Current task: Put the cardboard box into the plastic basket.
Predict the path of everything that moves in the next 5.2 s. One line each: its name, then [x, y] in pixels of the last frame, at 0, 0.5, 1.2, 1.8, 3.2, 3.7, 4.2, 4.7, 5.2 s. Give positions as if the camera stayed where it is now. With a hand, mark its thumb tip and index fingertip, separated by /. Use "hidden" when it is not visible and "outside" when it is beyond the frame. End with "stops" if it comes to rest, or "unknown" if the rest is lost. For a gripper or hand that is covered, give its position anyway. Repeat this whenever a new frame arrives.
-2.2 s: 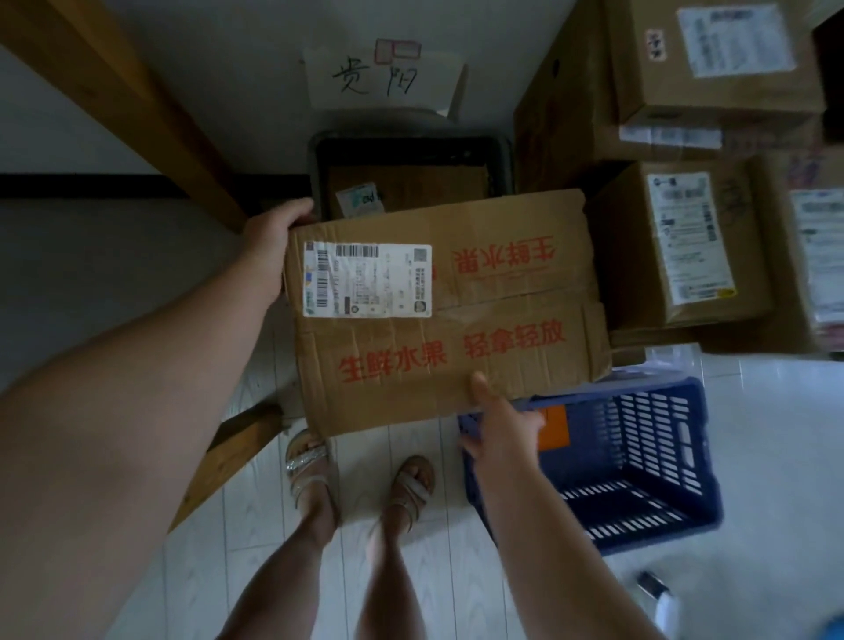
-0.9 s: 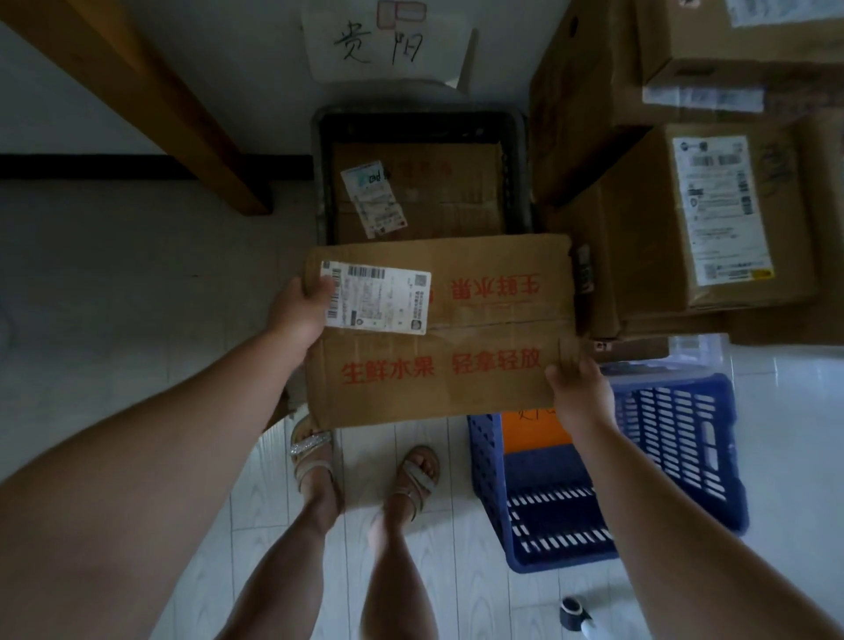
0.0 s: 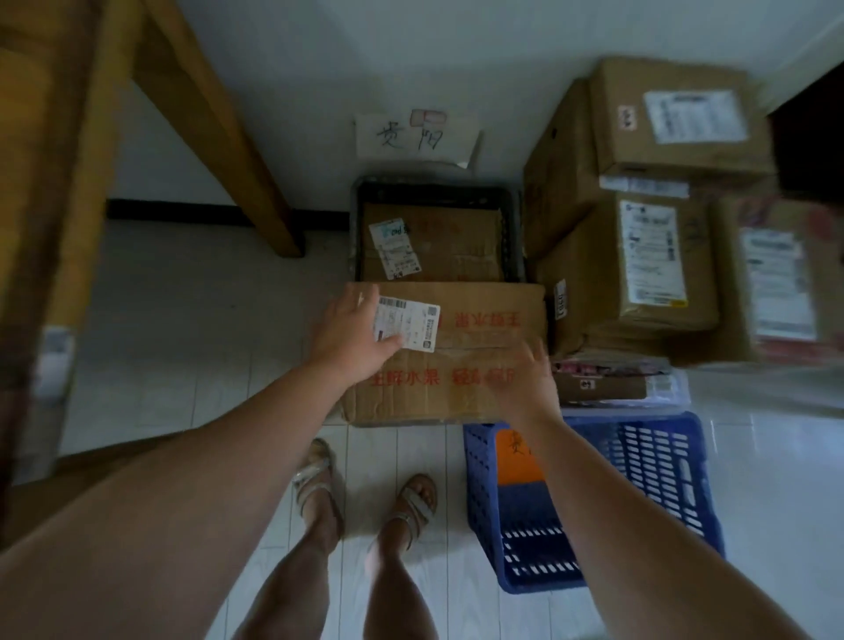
left hand: [400, 329]/[371, 275] outside unknown
right hand: [485, 367]/[514, 324] [147, 172]/[337, 62] unknown

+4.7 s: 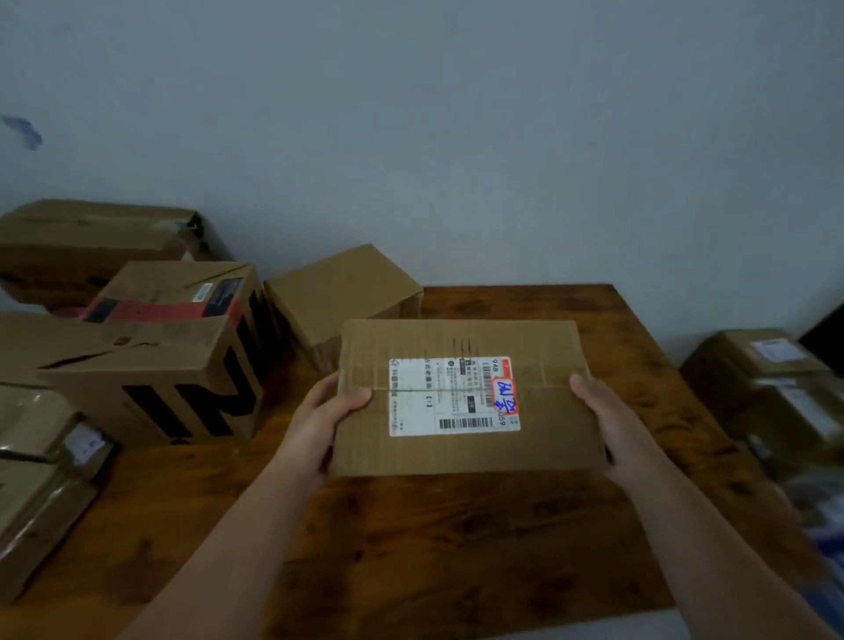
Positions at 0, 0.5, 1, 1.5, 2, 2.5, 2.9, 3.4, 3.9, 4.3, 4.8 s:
flat cardboard box with red-marked label: [464, 397] [777, 419] outside [813, 353] [696, 394] [652, 424] [643, 416] [653, 415] [653, 415] [653, 415] hidden
left hand: [374, 394]/[354, 371] [666, 395]/[641, 395] [781, 372]/[751, 372] [746, 340]/[725, 340] [657, 390]/[644, 389] [622, 424]/[614, 421] [615, 416]/[607, 413] [690, 386]/[659, 383] [791, 348]/[748, 339] [835, 336]/[774, 322] [821, 419]/[741, 403]
right hand: [564, 376]/[556, 376] outside outside outside [737, 395]/[731, 384] [688, 428]/[683, 421] [679, 419]/[675, 414] [718, 396]/[714, 384] [817, 358]/[809, 347] outside/[838, 328] [828, 398]/[794, 373]

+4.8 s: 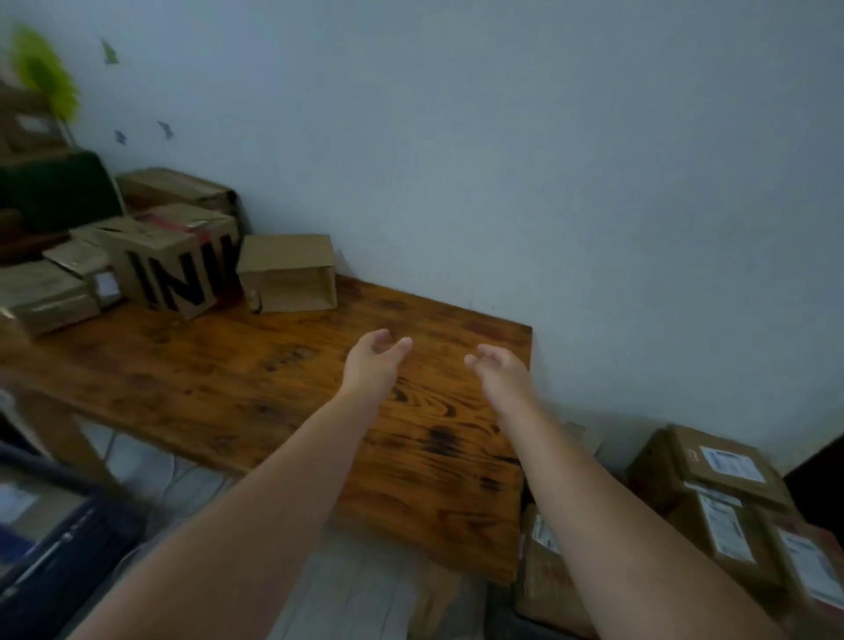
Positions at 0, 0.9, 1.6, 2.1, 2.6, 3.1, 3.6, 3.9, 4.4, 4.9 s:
cardboard box with handwriting and blue-marked label: [287, 272] [287, 272] [301, 282] [306, 280] [309, 262] [308, 276] [314, 292] [336, 305] [455, 396] [556, 397]
left hand: [406, 336]/[386, 326] [228, 270]/[220, 270] [259, 263]/[248, 278] [247, 252]/[252, 253] [250, 230]/[255, 230] [255, 230]/[255, 229] [257, 238]/[262, 242] [284, 249]/[282, 251] [418, 334]/[428, 323] [498, 349]/[501, 361]
right hand: [466, 353]/[476, 344] [321, 292]/[325, 296] [324, 275]/[332, 273] [323, 247]/[329, 249] [317, 234]/[331, 240] [319, 234]/[331, 239] [323, 281]/[339, 269] [364, 295]/[361, 296] [523, 374]/[518, 374] [635, 392]/[662, 400]

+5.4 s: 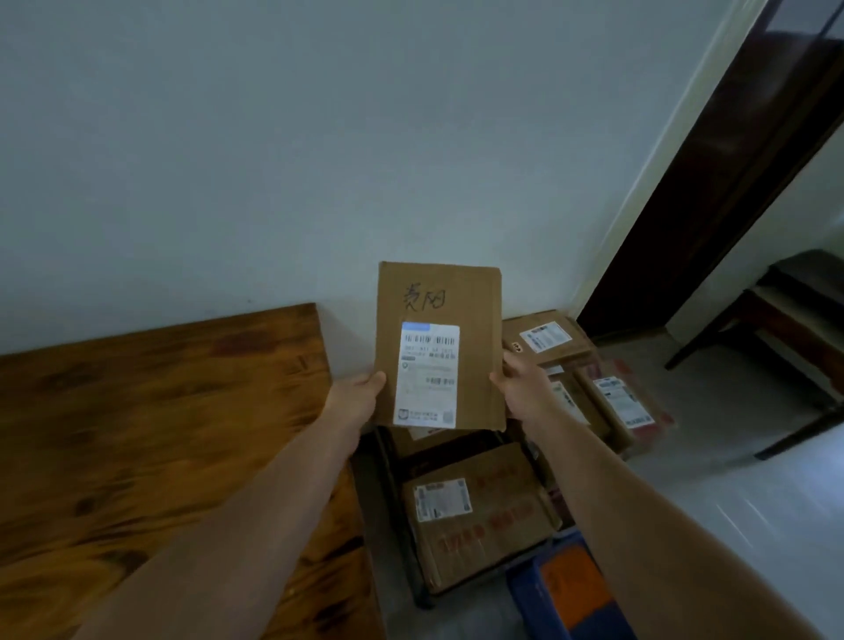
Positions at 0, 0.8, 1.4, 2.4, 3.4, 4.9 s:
flat cardboard box with red-marked label: [429, 439] [429, 439] [429, 439] [429, 439] [457, 395] [461, 404]
cardboard box with handwriting and blue-marked label: [439, 347] [422, 411] [421, 432] [417, 429] [417, 422] [428, 425]
left hand: [378, 369]/[382, 372] [400, 431]/[402, 431] [399, 455]/[405, 464] [466, 498]/[439, 456] [442, 405]/[426, 386] [383, 413]/[402, 419]
right hand: [491, 369]/[475, 348] [455, 406]/[447, 396] [457, 431]/[447, 421] [477, 491]/[484, 453] [467, 422]/[468, 406] [465, 424]/[469, 405]

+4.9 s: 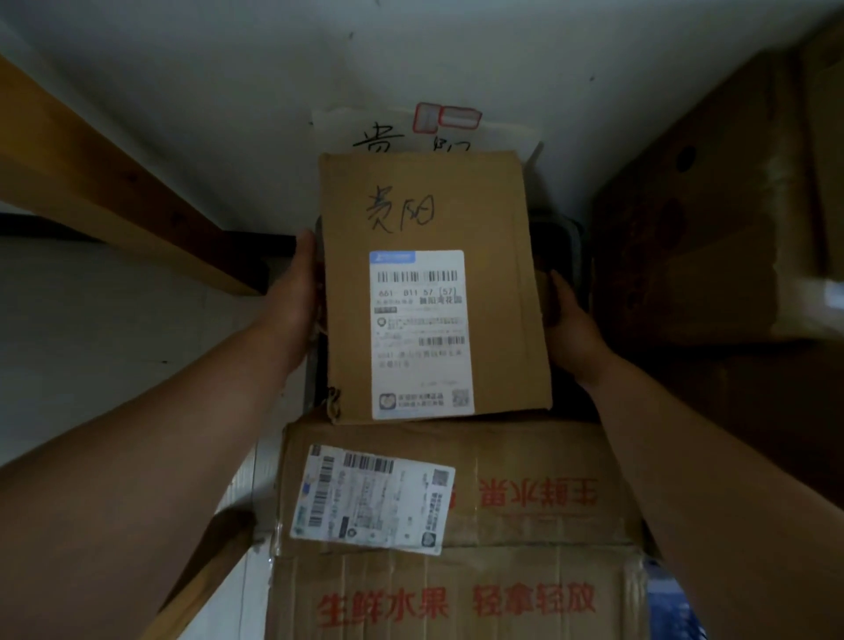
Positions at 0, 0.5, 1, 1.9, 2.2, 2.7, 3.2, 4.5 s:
flat cardboard box with red-marked label: [542, 298] [541, 301] [540, 300] [530, 284] stops
cardboard box with handwriting and blue-marked label: [433, 286] [428, 296] [429, 244] [416, 304] [417, 295] stops
right hand: [523, 314]/[552, 271] [537, 328]/[532, 308] [522, 332]/[525, 299] [478, 330]/[488, 311] [459, 307]/[500, 223] [467, 326]/[515, 248] [499, 515]/[544, 459] outside

